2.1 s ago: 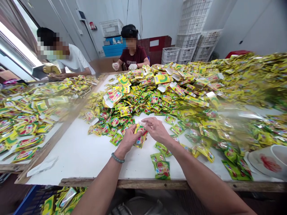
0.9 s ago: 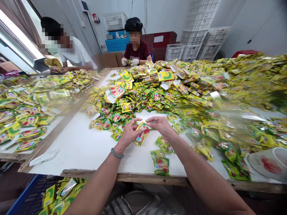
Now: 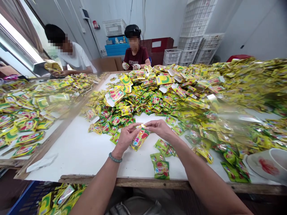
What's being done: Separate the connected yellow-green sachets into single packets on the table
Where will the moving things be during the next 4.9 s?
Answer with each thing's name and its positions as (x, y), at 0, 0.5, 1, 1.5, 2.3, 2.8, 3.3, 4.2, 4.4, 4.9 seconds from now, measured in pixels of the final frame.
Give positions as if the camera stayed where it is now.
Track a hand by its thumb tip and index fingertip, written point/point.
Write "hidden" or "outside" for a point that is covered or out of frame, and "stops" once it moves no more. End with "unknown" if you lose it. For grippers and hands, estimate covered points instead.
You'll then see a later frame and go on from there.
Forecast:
small yellow printed carton: (139, 138) (139, 134) (134, 140) hidden hidden hidden hidden hidden hidden hidden
small yellow printed carton: hidden hidden hidden hidden hidden hidden (86, 112) (126, 133) (136, 132) (138, 137)
small bunch of green sachets: hidden hidden hidden (151, 129) (150, 126) (143, 128) (144, 129) (144, 121) (149, 121) (145, 125)
left hand: (141, 128)/(142, 124) (139, 125)/(139, 121) (134, 129)/(134, 128) unknown
right hand: (145, 128)/(142, 127) (146, 128)/(140, 125) (144, 125)/(141, 126) (149, 132)/(150, 126) (152, 125)/(150, 125) (141, 127)/(146, 128) (143, 125)/(146, 127) (147, 119)/(150, 119) (150, 117)/(153, 119) (145, 123)/(146, 123)

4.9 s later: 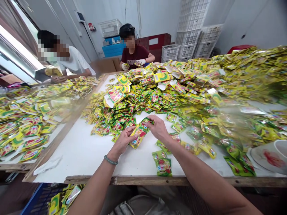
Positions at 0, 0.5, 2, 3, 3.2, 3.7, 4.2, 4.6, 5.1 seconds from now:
small yellow printed carton: (138, 136) (135, 135) (134, 138) (130, 139) (129, 144) hidden hidden hidden hidden
green sachet: hidden hidden hidden hidden hidden (154, 117) (149, 126) hidden hidden
heap of yellow and green sachets: hidden hidden hidden hidden hidden hidden (204, 121) (161, 126) (152, 130)
left hand: (140, 134)/(139, 127) (139, 131)/(137, 126) (137, 130)/(129, 126) (133, 127)/(132, 123) (130, 134)/(130, 132) unknown
right hand: (145, 121)/(146, 122) (141, 123)/(142, 124) (138, 129)/(137, 133) (134, 132)/(131, 129) (145, 120)/(142, 121) (152, 113)/(154, 114) (206, 101)/(209, 107) (159, 106)/(163, 106) (159, 110)/(157, 111)

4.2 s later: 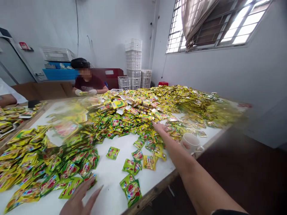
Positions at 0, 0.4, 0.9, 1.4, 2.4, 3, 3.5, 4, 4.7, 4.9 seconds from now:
small yellow printed carton: (64, 130) (64, 130) (64, 130) (64, 130) (64, 130) (64, 130) (66, 127) (87, 165) (104, 168) (101, 171)
heap of yellow and green sachets: (155, 133) (125, 148) (117, 156) (117, 156) hidden hidden hidden hidden hidden hidden
small bunch of yellow-green sachets: hidden hidden hidden (114, 150) (115, 147) (104, 160) (107, 156) (103, 153) (114, 144) (114, 149)
left hand: (102, 186)/(99, 172) (119, 168)/(107, 152) (101, 165)/(97, 157) (101, 164)/(94, 163) (100, 161)/(102, 163) (101, 162)/(94, 164) (76, 133)/(64, 126) (91, 166)/(92, 160) (104, 165)/(102, 162) (101, 164)/(104, 162)
right hand: (151, 119)/(155, 122) (120, 130)/(123, 129) (119, 134)/(118, 135) (112, 154)/(111, 149) (112, 149)/(119, 147) (102, 159)/(103, 154) (103, 157)/(104, 154) (104, 159)/(104, 154) (111, 145)/(112, 141) (112, 151)/(110, 149)

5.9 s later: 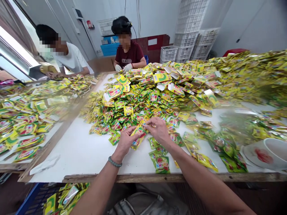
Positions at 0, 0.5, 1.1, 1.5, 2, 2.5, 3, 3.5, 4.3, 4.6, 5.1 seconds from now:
small bunch of yellow-green sachets: hidden hidden hidden hidden hidden hidden hidden hidden (146, 122) (151, 117) (148, 124)
left hand: (144, 134)/(142, 127) (142, 132)/(141, 127) (136, 126)/(132, 120) (139, 129)/(134, 123) (139, 128)/(139, 126) (141, 130)/(140, 124) (138, 128)/(134, 125) (137, 128)/(134, 125) unknown
right hand: (144, 124)/(146, 126) (143, 125)/(143, 131) (138, 127)/(138, 127) (139, 129)/(139, 124) (143, 128)/(140, 123) (140, 129)/(139, 124) (139, 128)/(137, 128) (142, 129)/(137, 127) (145, 124)/(146, 117) (149, 116)/(152, 120) (147, 121)/(156, 125)

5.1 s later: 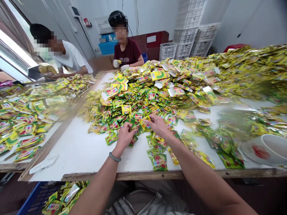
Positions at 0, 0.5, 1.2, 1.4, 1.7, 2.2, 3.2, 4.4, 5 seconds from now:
small yellow printed carton: (111, 92) (111, 92) (111, 92) (111, 92) (113, 90) (118, 93) (131, 129) (135, 135) (135, 135)
small bunch of yellow-green sachets: (146, 122) (144, 123) (142, 128) (146, 123) (146, 122) (144, 123) (148, 120) (143, 123) hidden
left hand: (138, 129)/(132, 128) (137, 126)/(136, 126) (141, 124)/(139, 127) (135, 114)/(133, 115) (115, 100)/(112, 91) (119, 100)/(116, 92) (131, 124)/(128, 122) (140, 132)/(139, 128) (140, 132)/(139, 127)
right hand: (144, 120)/(153, 123) (144, 121)/(147, 124) (139, 127)/(140, 122) (141, 122)/(142, 121) (143, 122)/(143, 119) (141, 123)/(141, 120) (142, 120)/(142, 118) (140, 124)/(142, 123) (140, 125)/(140, 125)

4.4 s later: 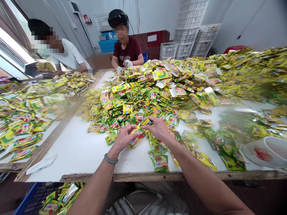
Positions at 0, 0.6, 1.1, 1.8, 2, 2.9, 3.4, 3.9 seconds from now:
small yellow printed carton: (137, 136) (136, 135) (135, 129) (134, 136) (136, 135) (119, 146) hidden hidden
left hand: (142, 133)/(140, 129) (142, 132)/(140, 127) (136, 124)/(131, 117) (138, 128)/(131, 123) (138, 129)/(134, 123) (122, 135)/(123, 132) (93, 155)/(91, 157) (146, 128)/(144, 131)
right hand: (142, 124)/(143, 123) (142, 125)/(142, 125) (141, 123)/(141, 118) (138, 127)/(135, 128) (139, 126)/(138, 126) (148, 119)/(145, 118) (147, 124)/(147, 121) (143, 125)/(141, 127)

